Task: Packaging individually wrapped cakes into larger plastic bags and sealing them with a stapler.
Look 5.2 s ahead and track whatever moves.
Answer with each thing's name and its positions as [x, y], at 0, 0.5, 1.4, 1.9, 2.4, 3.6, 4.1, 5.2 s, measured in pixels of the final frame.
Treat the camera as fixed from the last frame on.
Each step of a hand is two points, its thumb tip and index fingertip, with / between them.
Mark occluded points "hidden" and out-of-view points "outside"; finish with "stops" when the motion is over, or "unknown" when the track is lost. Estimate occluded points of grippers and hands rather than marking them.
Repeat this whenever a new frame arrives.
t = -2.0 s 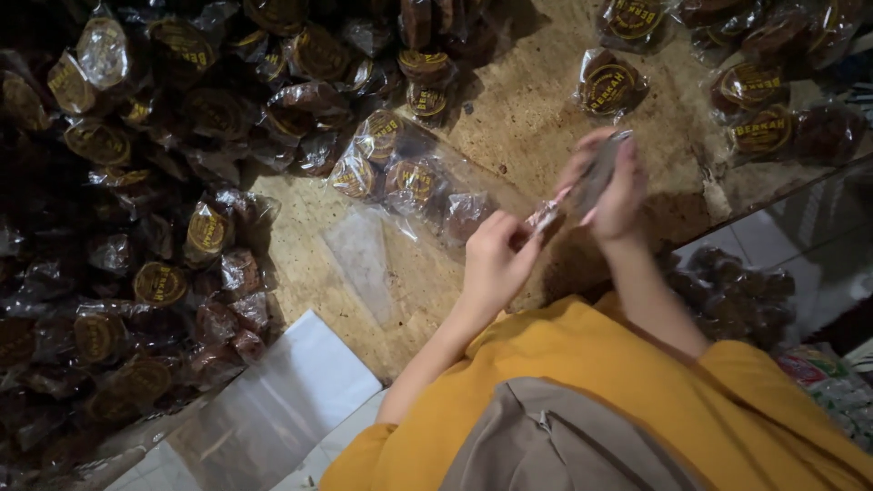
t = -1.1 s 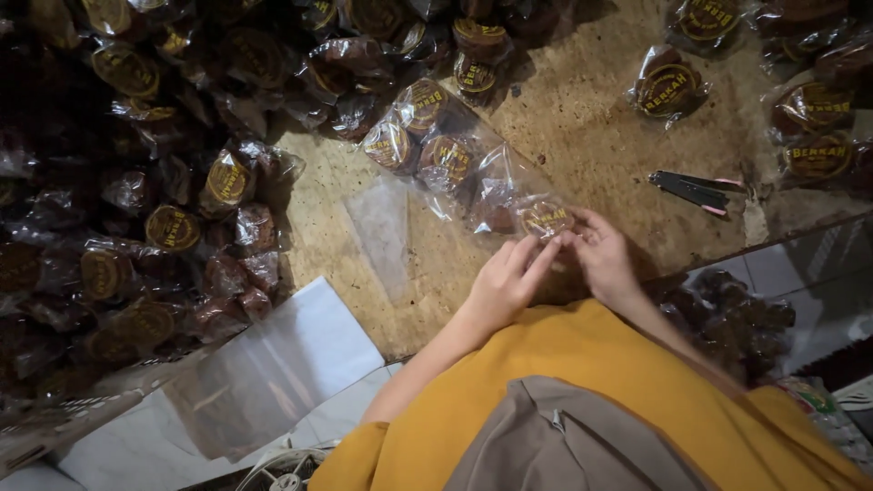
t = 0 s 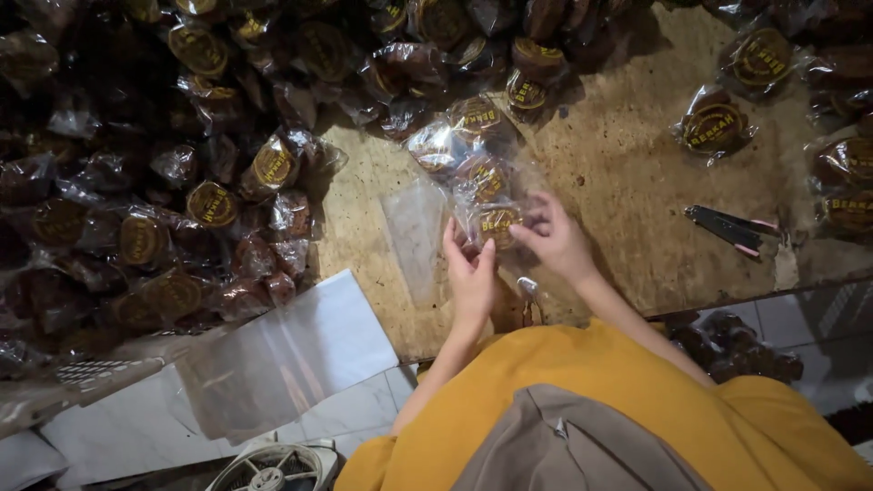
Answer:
clear plastic bag of cakes: [480, 184] [477, 177] [476, 166] [476, 167] [478, 165] [482, 170] [476, 161] [492, 188]
wrapped cake with yellow label: [498, 224] [493, 226] [480, 211] [476, 209] [474, 208] [480, 208] [482, 201] hidden
left hand: [494, 243]/[450, 220] [515, 259]/[490, 211] [544, 271]/[506, 215] [534, 267]/[500, 213] [537, 268]/[502, 213] [462, 215]/[423, 195] [475, 201]/[442, 164] [518, 211]/[489, 164]
right hand: [516, 232]/[537, 190] [509, 248]/[511, 254] [507, 207]/[498, 174] [492, 185]/[496, 164] [501, 182]/[506, 180] [484, 212]/[507, 189] [501, 182]/[518, 147] [722, 225]/[745, 208]

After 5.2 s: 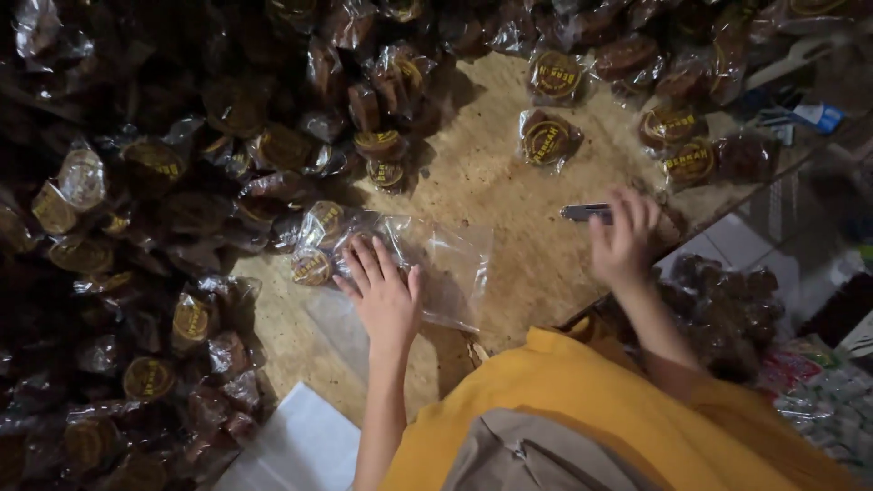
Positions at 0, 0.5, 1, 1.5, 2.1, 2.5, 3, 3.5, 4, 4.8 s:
clear plastic bag of cakes: [389, 259] [378, 254] [369, 258] [362, 262] [368, 253] [370, 250] [379, 247] [383, 249] [378, 244] [380, 243]
wrapped cake with yellow label: [547, 139] [545, 121] [565, 99] [519, 225] [437, 266] [425, 263] [422, 265] [422, 265] [419, 253] [421, 241]
left hand: [418, 270]/[376, 241] [476, 294]/[491, 274] [456, 297]/[475, 290] [453, 287]/[458, 266] [482, 314]/[478, 272] [476, 295]/[442, 246] [479, 226]/[470, 225] [455, 273]/[433, 239] [468, 288]/[435, 235] [468, 288]/[431, 232]
right hand: [591, 213]/[602, 192] [521, 141]/[547, 108] [545, 98]/[575, 75] [524, 243]/[503, 211] [469, 271]/[468, 237] [448, 266]/[446, 232] [473, 274]/[472, 270] [464, 271]/[475, 263] [475, 270]/[465, 264] [470, 249]/[475, 240]

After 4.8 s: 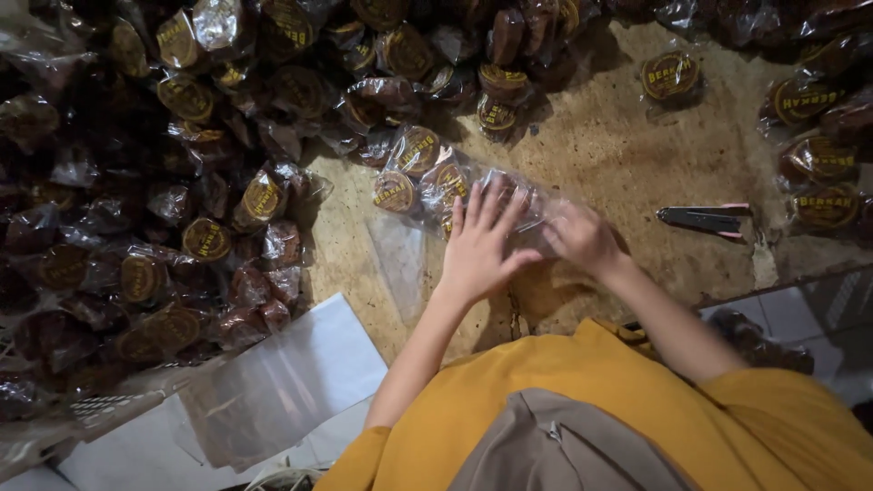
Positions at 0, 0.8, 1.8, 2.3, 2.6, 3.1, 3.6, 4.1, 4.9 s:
clear plastic bag of cakes: [461, 188] [456, 190] [451, 198] [438, 198] [525, 211] [520, 208] [494, 210] [513, 213] [523, 213]
wrapped cake with yellow label: [507, 199] [494, 190] [480, 187] hidden hidden hidden hidden hidden hidden
left hand: [545, 260]/[525, 192] [508, 232]/[507, 194] [500, 267]/[478, 228] [465, 226]/[446, 167] [513, 249]/[481, 195] [495, 214]/[500, 214] [488, 210]/[438, 146] [534, 267]/[510, 215] [512, 206]/[524, 194]
right hand: [543, 226]/[550, 219] [518, 208]/[524, 210] [561, 253]/[523, 224] [483, 213]/[476, 244] [615, 268]/[639, 159] [532, 166]/[520, 156] [508, 206]/[514, 211] [508, 229]/[517, 211] [539, 190]/[551, 176]

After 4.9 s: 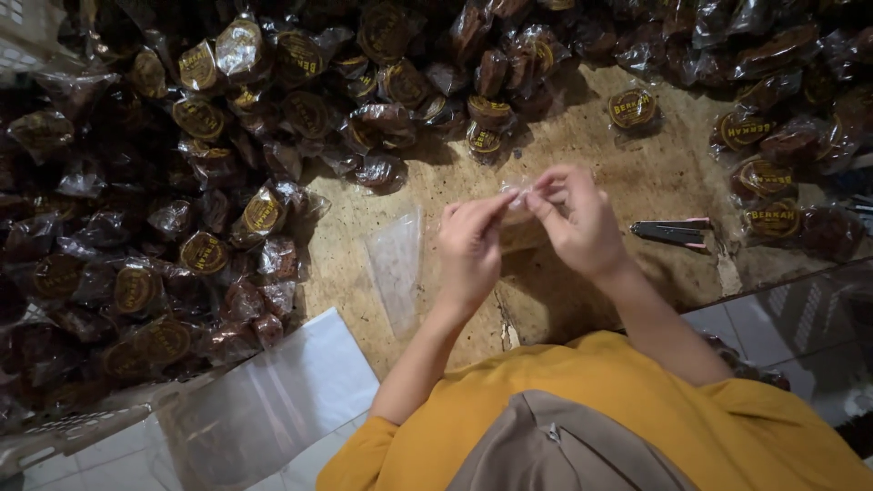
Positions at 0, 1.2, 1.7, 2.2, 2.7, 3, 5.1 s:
black and pink stapler: [671, 233] [671, 233] [671, 233] [657, 227] [527, 250] [538, 258] [616, 224]
clear plastic bag of cakes: [516, 218] [502, 235] [525, 227] [530, 226] [510, 225] [512, 230] hidden
left hand: [506, 212]/[517, 200] [478, 220]/[468, 189] [500, 244]/[494, 242] [520, 248]/[506, 260] [504, 258]/[505, 248] [509, 262]/[512, 260] [460, 269]/[438, 243]
right hand: [529, 198]/[539, 186] [506, 256]/[512, 212] [559, 244]/[541, 205] [690, 238]/[645, 212] [495, 235]/[511, 245] [512, 257]/[521, 254] [753, 221]/[743, 200]

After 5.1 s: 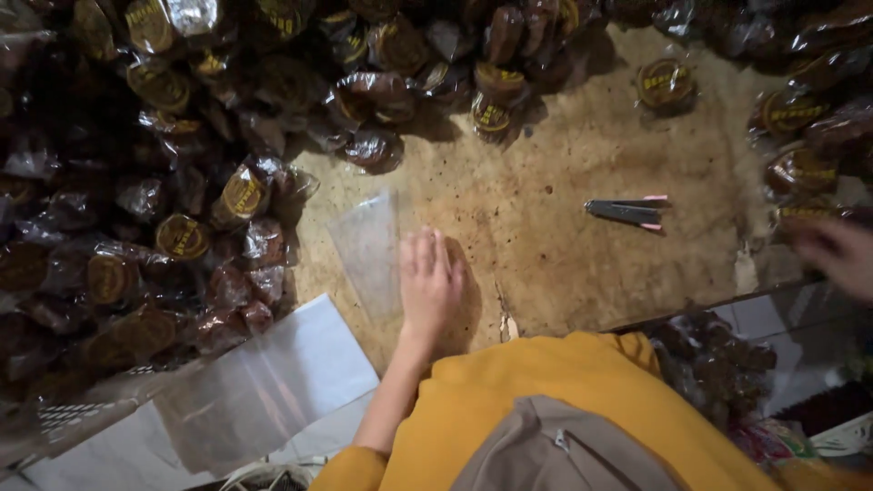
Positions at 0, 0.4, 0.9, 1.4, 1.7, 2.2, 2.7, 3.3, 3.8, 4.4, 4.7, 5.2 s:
clear plastic bag: [366, 251] [366, 251] [366, 251] [366, 251] [366, 251] [366, 251] [366, 251] [366, 251] [366, 251] [366, 251] [373, 243] [376, 235]
wrapped brown cake: hidden hidden hidden hidden hidden hidden hidden [436, 147] [435, 145] [484, 184] [520, 214] [520, 214]
left hand: [456, 260]/[433, 233] [447, 259]/[433, 235] [445, 260]/[430, 232] [448, 258]/[432, 228] [444, 260]/[428, 231] [445, 260]/[426, 228] [446, 266]/[431, 235] [441, 259]/[423, 230] [441, 261]/[427, 236] [418, 267]/[394, 243] [407, 262]/[410, 237] [403, 254]/[406, 258]
right hand: [777, 214]/[770, 190] outside [504, 37]/outside outside outside [476, 9]/outside [261, 110]/[218, 93] [455, 98]/[461, 93] [348, 172]/[343, 148] [511, 199]/[501, 187] [608, 237]/[642, 205] [511, 288]/[498, 269]

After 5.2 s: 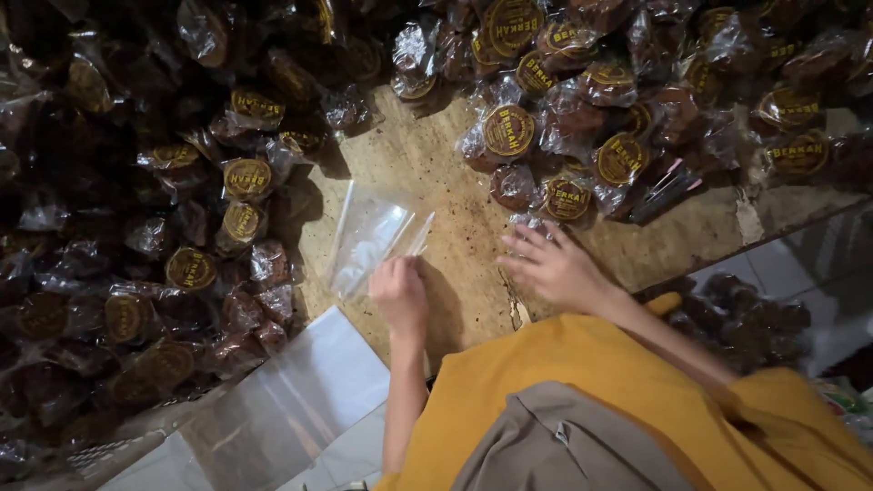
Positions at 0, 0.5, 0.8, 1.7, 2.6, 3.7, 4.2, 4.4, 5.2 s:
clear plastic bag: [378, 240] [381, 228] [379, 229] [384, 199] [397, 216] [397, 210] [405, 209] [403, 208] [396, 208]
wrapped cake with yellow label: [507, 131] [503, 120] [511, 116] [482, 148] [490, 281] [449, 212] [403, 240] [402, 230] [404, 230]
wrapped cake with yellow label: [566, 196] [566, 196] [566, 196] [566, 196] [566, 196] [566, 196] [566, 196] [566, 196] [510, 177]
left hand: [408, 256]/[411, 260] [447, 247]/[432, 255] [423, 276]/[421, 284] [430, 235]/[435, 228] [427, 245]/[420, 209] [463, 264]/[468, 251] [432, 257]/[422, 226] [438, 252]/[434, 223] [457, 248]/[410, 218]
right hand: [519, 273]/[503, 255] [520, 155]/[490, 123] [524, 171]/[516, 135] [477, 179]/[466, 145] [487, 293]/[473, 285] [463, 204]/[480, 198] [430, 251]/[423, 239] [469, 270]/[463, 266] [495, 193]/[520, 165]

